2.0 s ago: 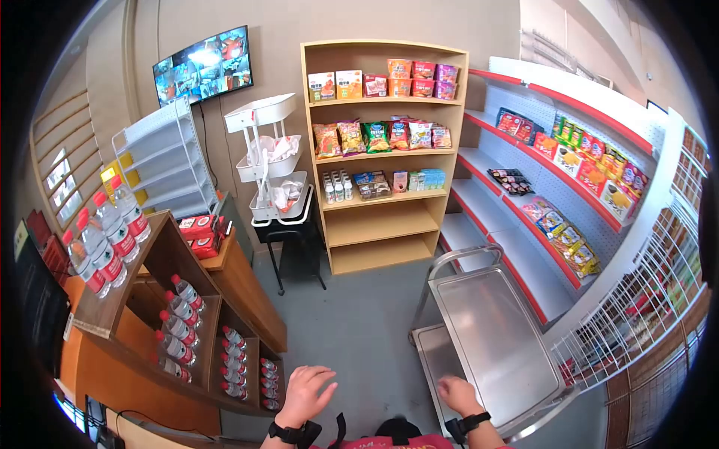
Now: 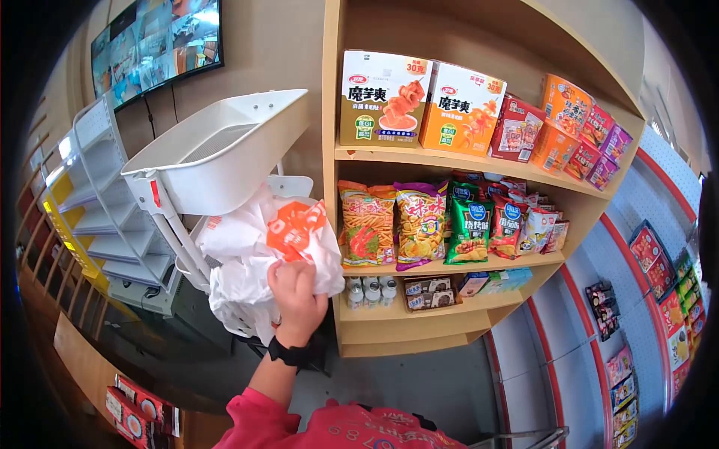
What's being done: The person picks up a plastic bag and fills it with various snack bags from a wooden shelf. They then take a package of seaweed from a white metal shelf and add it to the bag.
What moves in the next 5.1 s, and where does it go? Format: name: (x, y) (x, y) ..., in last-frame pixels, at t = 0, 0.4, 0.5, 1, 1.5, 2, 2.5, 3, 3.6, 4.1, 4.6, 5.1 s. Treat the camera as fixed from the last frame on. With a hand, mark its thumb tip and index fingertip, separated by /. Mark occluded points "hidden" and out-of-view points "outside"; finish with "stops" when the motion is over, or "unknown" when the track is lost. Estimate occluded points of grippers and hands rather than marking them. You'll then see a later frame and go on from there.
white plastic bag with orange print: hidden (349, 315) (398, 325) (547, 376) (532, 389) (532, 387) (522, 389) (504, 399) (485, 396) (490, 394) (504, 387) (530, 371)

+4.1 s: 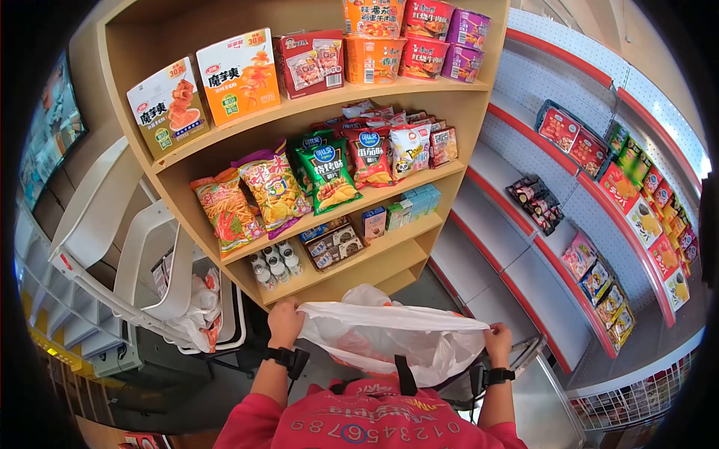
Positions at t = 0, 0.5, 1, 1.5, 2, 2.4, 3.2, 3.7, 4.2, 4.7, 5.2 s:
white plastic bag with orange print: (390, 335) (399, 323) (425, 297) (417, 337) (419, 336) (430, 335) (415, 336) (411, 332) (375, 326) (354, 319) (339, 318)
stainless steel cart: (539, 406) (539, 406) (539, 406) (539, 406) (539, 406) (546, 426) (542, 416) (538, 407) (513, 380) (498, 367) (486, 357)
left hand: (300, 310)/(297, 305) (307, 304)/(307, 295) (326, 308)/(325, 304) (327, 308)/(327, 304) (325, 308)/(321, 303) (333, 317)/(331, 312) (340, 314)/(338, 308) (339, 308)/(337, 303) (307, 311)/(303, 308) (288, 316)/(285, 313) (282, 325)/(279, 320)
right hand: (489, 332)/(489, 329) (494, 327)/(495, 328) (498, 347)/(497, 346) (499, 346)/(502, 341) (504, 350)/(508, 343) (513, 366)/(520, 360) (500, 373)/(501, 373) (492, 366)/(493, 367) (454, 329)/(455, 332) (431, 309)/(432, 314) (413, 297)/(414, 301)

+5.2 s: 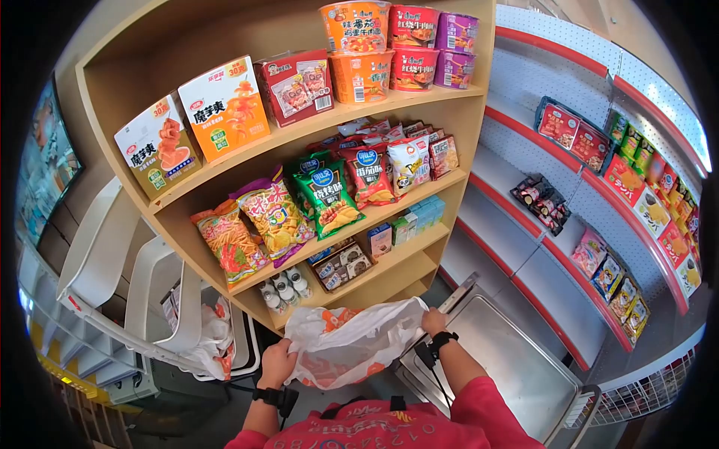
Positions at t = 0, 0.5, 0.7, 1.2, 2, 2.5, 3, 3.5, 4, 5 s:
white plastic bag with orange print: (351, 340) (343, 340) (345, 336) (422, 308) (467, 300) (447, 305) (421, 319) (370, 333) (371, 333) (517, 370)
left hand: (294, 353)/(291, 348) (285, 355)/(280, 351) (283, 341)/(279, 341) (343, 320)/(340, 322) (379, 323)/(387, 300) (424, 361)/(425, 351) (387, 364)/(379, 362) (343, 348)/(335, 348) (354, 357)/(346, 352) (450, 330)/(465, 314)
right hand: (424, 312)/(426, 316) (414, 307)/(417, 310) (421, 312)/(423, 311) (525, 316)/(521, 308) (544, 341)/(543, 335) (433, 374)/(426, 367) (395, 382)/(388, 367) (361, 371)/(365, 334) (378, 361)/(378, 348) (591, 405)/(603, 400)

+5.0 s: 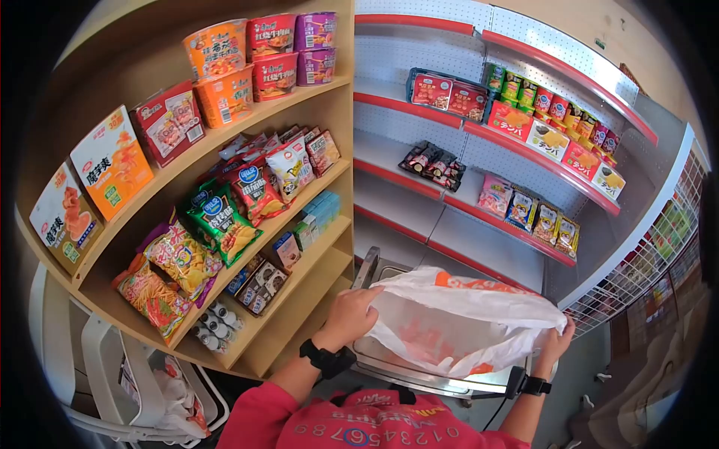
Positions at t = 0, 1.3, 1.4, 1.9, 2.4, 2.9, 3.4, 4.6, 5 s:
white plastic bag with orange print: (458, 321) (428, 288) (423, 290) (415, 291) (412, 299) (427, 295) (413, 294) (396, 301) (403, 296)
green chip bag: (224, 226) (224, 226) (224, 226) (224, 226) (224, 218) (369, 246) (397, 310) (387, 317) (387, 317)
red chip bag: (256, 191) (256, 191) (256, 191) (256, 191) (256, 191) (256, 191) (256, 191) (255, 190) (278, 212)
left hand: (372, 307)/(381, 288) (383, 299)/(379, 284) (380, 300)/(376, 286) (277, 265)/(254, 249) (241, 223)/(197, 217) (381, 274)/(333, 232) (394, 322)/(416, 299) (260, 220)/(250, 221) (287, 258)/(283, 260)
right hand: (554, 323)/(564, 315) (451, 297)/(457, 287) (455, 299)/(460, 290) (478, 299)/(475, 290) (479, 310)/(476, 301) (474, 308)/(469, 298) (473, 314)/(468, 306) (467, 319)/(464, 304) (469, 312)/(473, 291)

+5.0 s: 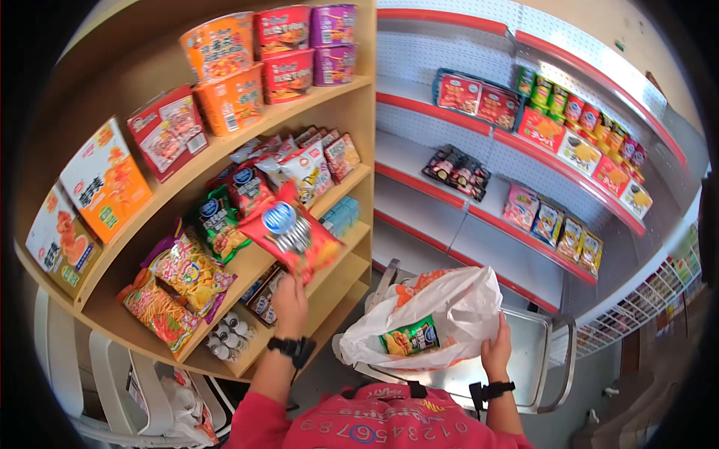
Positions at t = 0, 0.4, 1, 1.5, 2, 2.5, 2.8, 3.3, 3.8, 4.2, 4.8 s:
red chip bag: (292, 236) (430, 334) (436, 344) stops
green chip bag: (221, 223) (221, 223) (221, 223) (221, 223) (222, 219) (232, 227) (303, 238) (434, 334) (427, 347) stops
left hand: (302, 280)/(298, 282) (387, 339)/(387, 336) (387, 320)/(384, 317) (237, 236)/(207, 235) (241, 230)/(212, 240) (248, 247)/(214, 244) (309, 271)/(276, 252) (413, 350)/(429, 334) (359, 311)/(359, 304) (204, 294)/(176, 291) (272, 263)/(263, 252)
right hand: (492, 339)/(498, 318) (490, 328)/(493, 323) (487, 337)/(489, 332) (484, 339)/(487, 334) (484, 342)/(487, 338) (481, 335)/(484, 331) (483, 332)/(487, 331) (491, 329)/(490, 330) (491, 332)/(492, 330) (485, 325)/(484, 322) (489, 329)/(488, 326)

